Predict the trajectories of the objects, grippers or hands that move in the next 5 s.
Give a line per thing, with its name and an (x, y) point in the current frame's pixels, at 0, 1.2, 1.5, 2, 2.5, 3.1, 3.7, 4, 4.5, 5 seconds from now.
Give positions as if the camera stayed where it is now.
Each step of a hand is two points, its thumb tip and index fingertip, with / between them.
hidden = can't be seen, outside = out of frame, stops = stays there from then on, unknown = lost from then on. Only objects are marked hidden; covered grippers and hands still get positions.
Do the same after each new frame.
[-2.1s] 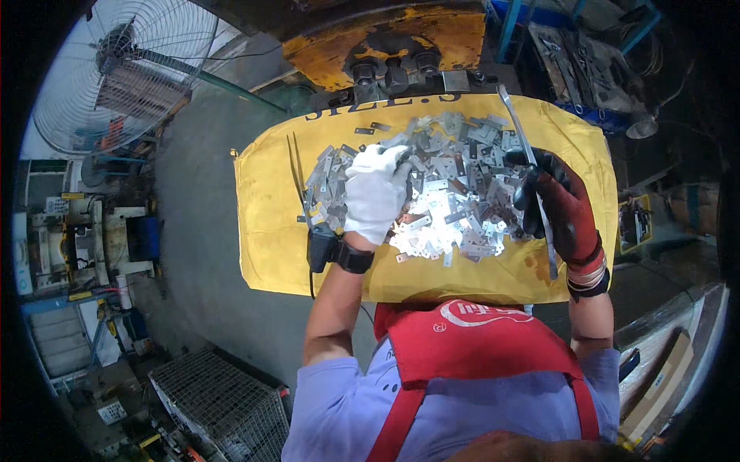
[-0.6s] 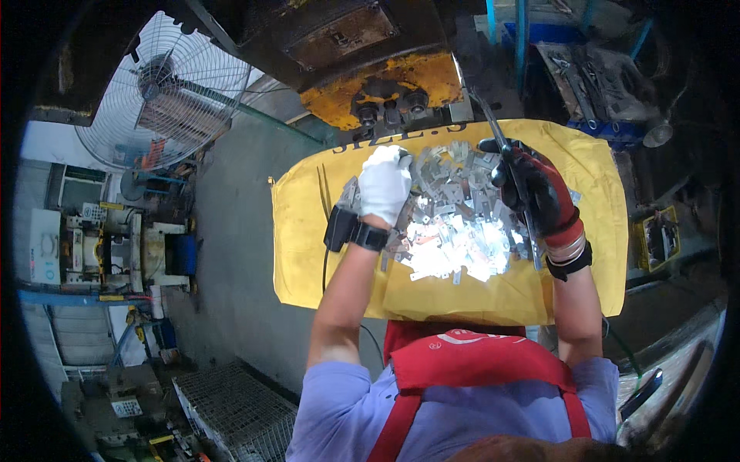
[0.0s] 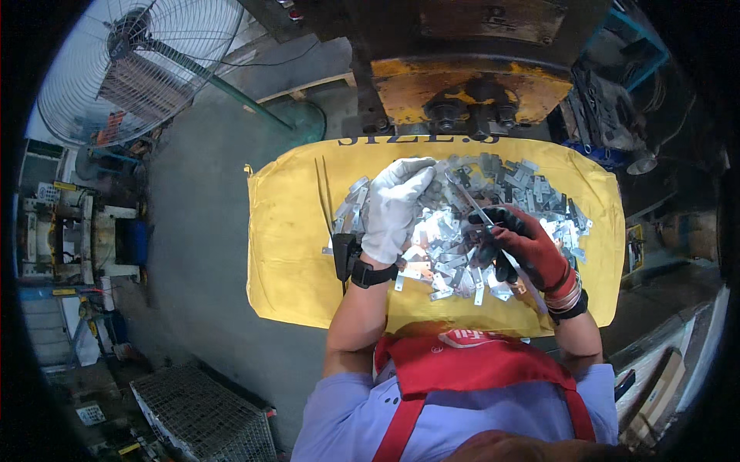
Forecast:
long metal tweezers: (497, 238) (497, 188) (520, 216) (501, 183) (536, 204) (546, 204) (546, 204) (542, 200) (509, 215) (497, 222)
small stack of metal plates: (437, 167) (426, 159) (397, 147) (394, 146) hidden hidden hidden hidden hidden hidden
small stack of metal plates: hidden hidden hidden hidden hidden hidden (446, 169) (448, 166) (430, 157) (430, 156)
left hand: (427, 172)/(431, 162) (421, 165)/(431, 162) (393, 155)/(401, 151) (388, 156)/(396, 152) (431, 184)/(428, 174) (441, 187)/(439, 170) (446, 183)/(442, 171) (448, 176)/(440, 167) (426, 160)/(431, 157) (425, 158)/(431, 161)
right hand: (498, 232)/(484, 213) (503, 167)/(477, 162) (517, 195)/(497, 181) (493, 148)/(474, 149) (538, 171)/(518, 160) (551, 177)/(527, 166) (550, 179)/(528, 165) (548, 177)/(526, 168) (514, 209)/(495, 197) (501, 221)/(487, 203)

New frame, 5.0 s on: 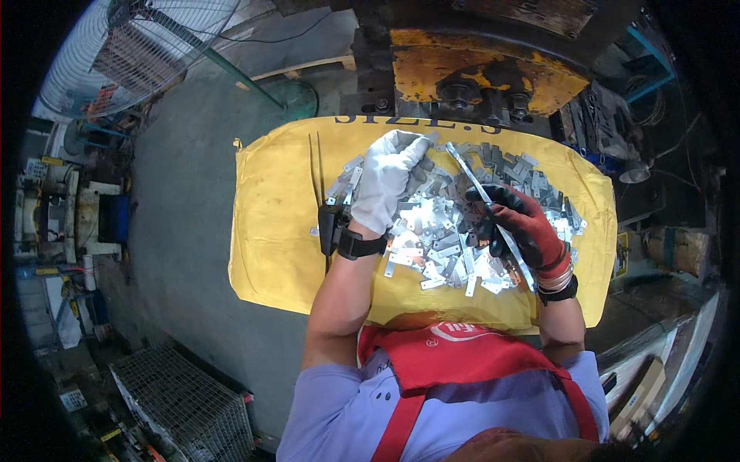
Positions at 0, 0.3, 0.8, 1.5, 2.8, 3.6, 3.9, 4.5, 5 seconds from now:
long metal tweezers: (494, 213) (491, 215) (487, 225) (496, 187) (529, 190) (505, 174) (498, 199) (491, 221) (503, 186)
small stack of metal plates: (430, 140) (434, 139) (438, 142) (424, 132) (461, 163) (451, 154) (419, 132) (403, 134) (407, 131)
left hand: (425, 141)/(430, 145) (427, 143)/(429, 152) (431, 142)/(432, 152) (418, 132)/(422, 141) (454, 164)/(462, 161) (447, 156)/(455, 160) (420, 138)/(428, 151) (411, 135)/(417, 150) (405, 132)/(412, 147)
right hand: (498, 212)/(484, 193) (495, 214)/(481, 194) (484, 219)/(472, 201) (492, 151)/(473, 149) (534, 167)/(507, 162) (494, 130)/(478, 129) (501, 181)/(481, 175) (486, 207)/(473, 196) (494, 149)/(476, 147)

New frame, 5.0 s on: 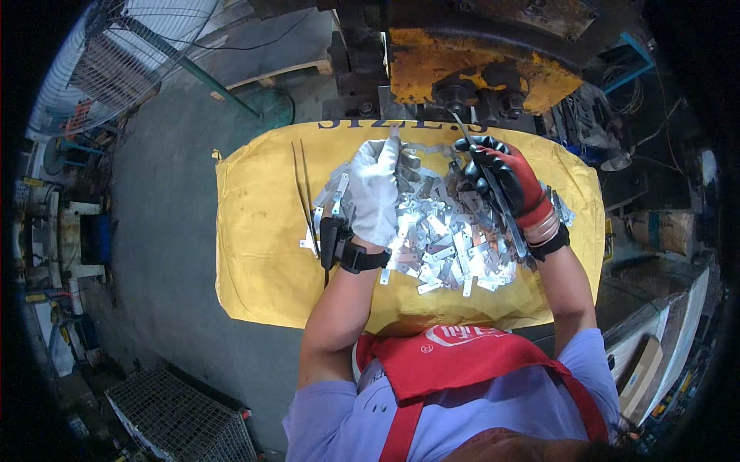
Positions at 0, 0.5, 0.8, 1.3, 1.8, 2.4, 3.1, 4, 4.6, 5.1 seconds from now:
long metal tweezers: (493, 185) (501, 191) (504, 195) (495, 183) (483, 198) (495, 210) (501, 183) (503, 182) (542, 190) (553, 182)
left hand: (393, 135)/(400, 150) (394, 137)/(399, 145) (395, 138)/(400, 141) (399, 142)/(403, 140) (400, 141)/(404, 148) (390, 135)/(407, 147) (389, 135)/(408, 152) (389, 135)/(406, 149) (406, 147)/(403, 137) (439, 174)/(446, 159)
right hand: (482, 149)/(464, 147) (505, 163)/(479, 162) (504, 173)/(478, 168) (485, 143)/(468, 145) (481, 179)/(460, 173) (490, 187)/(472, 177) (497, 145)/(473, 147) (490, 144)/(473, 147) (545, 161)/(521, 148) (561, 160)/(537, 148)

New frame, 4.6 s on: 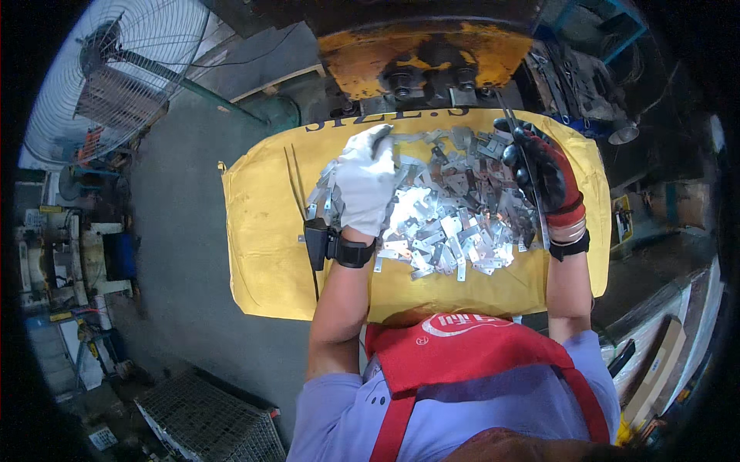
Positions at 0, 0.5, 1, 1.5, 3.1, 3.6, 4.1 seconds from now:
long metal tweezers: (530, 166) (539, 157) (537, 156) (535, 158) (483, 181) (482, 169) (483, 174)
small stack of metal plates: hidden hidden hidden (413, 162) (387, 131) (403, 132) (404, 133)
left hand: (386, 140)/(384, 131) (425, 162)/(430, 146) (407, 165)/(401, 148) (415, 175)/(412, 165) (392, 138)/(406, 138) stops
right hand: (527, 136)/(503, 125) (544, 132)/(518, 123) (541, 133)/(516, 123) (539, 134)/(515, 125) (476, 161)/(462, 155) (462, 129)/(443, 130) (484, 147)/(458, 147)

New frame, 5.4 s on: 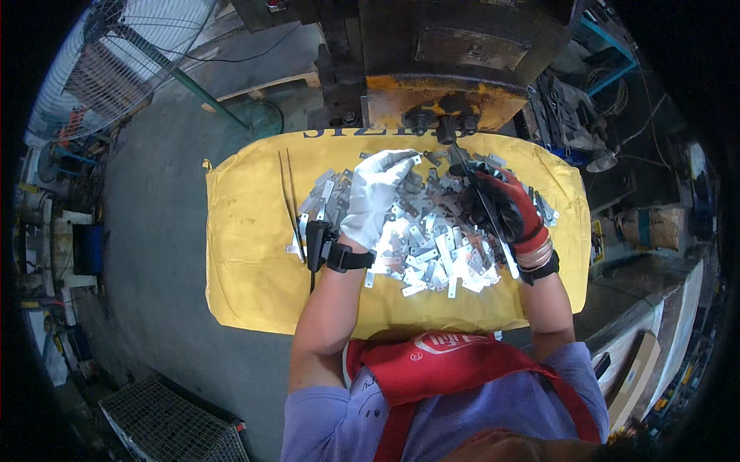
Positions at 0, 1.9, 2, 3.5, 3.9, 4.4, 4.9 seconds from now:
long metal tweezers: (487, 206) (470, 203) (472, 197) (481, 178) (490, 178) (508, 200) (480, 188)
small stack of metal plates: (414, 157) (382, 138) (383, 137) (401, 149) (402, 149) (409, 152) (401, 149)
left hand: (408, 164)/(413, 155) (390, 148)/(389, 147) (389, 148)/(389, 147) (397, 152)/(404, 152) (398, 153)/(405, 152) (403, 156)/(407, 154) (399, 152)/(406, 152)
right hand: (484, 170)/(463, 169) (464, 179)/(448, 175) (465, 174)/(450, 170) (464, 149)/(449, 146) (482, 146)/(460, 150) (513, 179)/(485, 172) (473, 162)/(458, 159)

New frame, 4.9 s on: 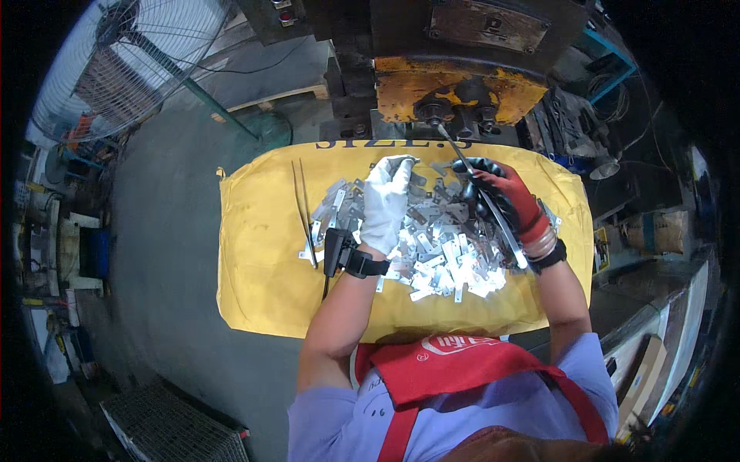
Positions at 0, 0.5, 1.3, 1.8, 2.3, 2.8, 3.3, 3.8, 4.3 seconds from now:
long metal tweezers: (486, 196) (488, 193) (543, 187) (546, 187) (544, 191) stops
left hand: (409, 163)/(415, 162) (410, 165)/(417, 165) (453, 178)/(472, 162) (430, 188)/(447, 176) (407, 189)/(410, 178) (427, 198)/(419, 190) (410, 181)/(401, 179) (428, 192)/(412, 184) (419, 180)/(413, 170)
right hand: (479, 172)/(464, 169) (478, 153)/(459, 153) (548, 170)/(534, 156) (552, 171)/(539, 157) (554, 176)/(537, 156) (554, 178)/(536, 159) (551, 177)/(538, 156) stops

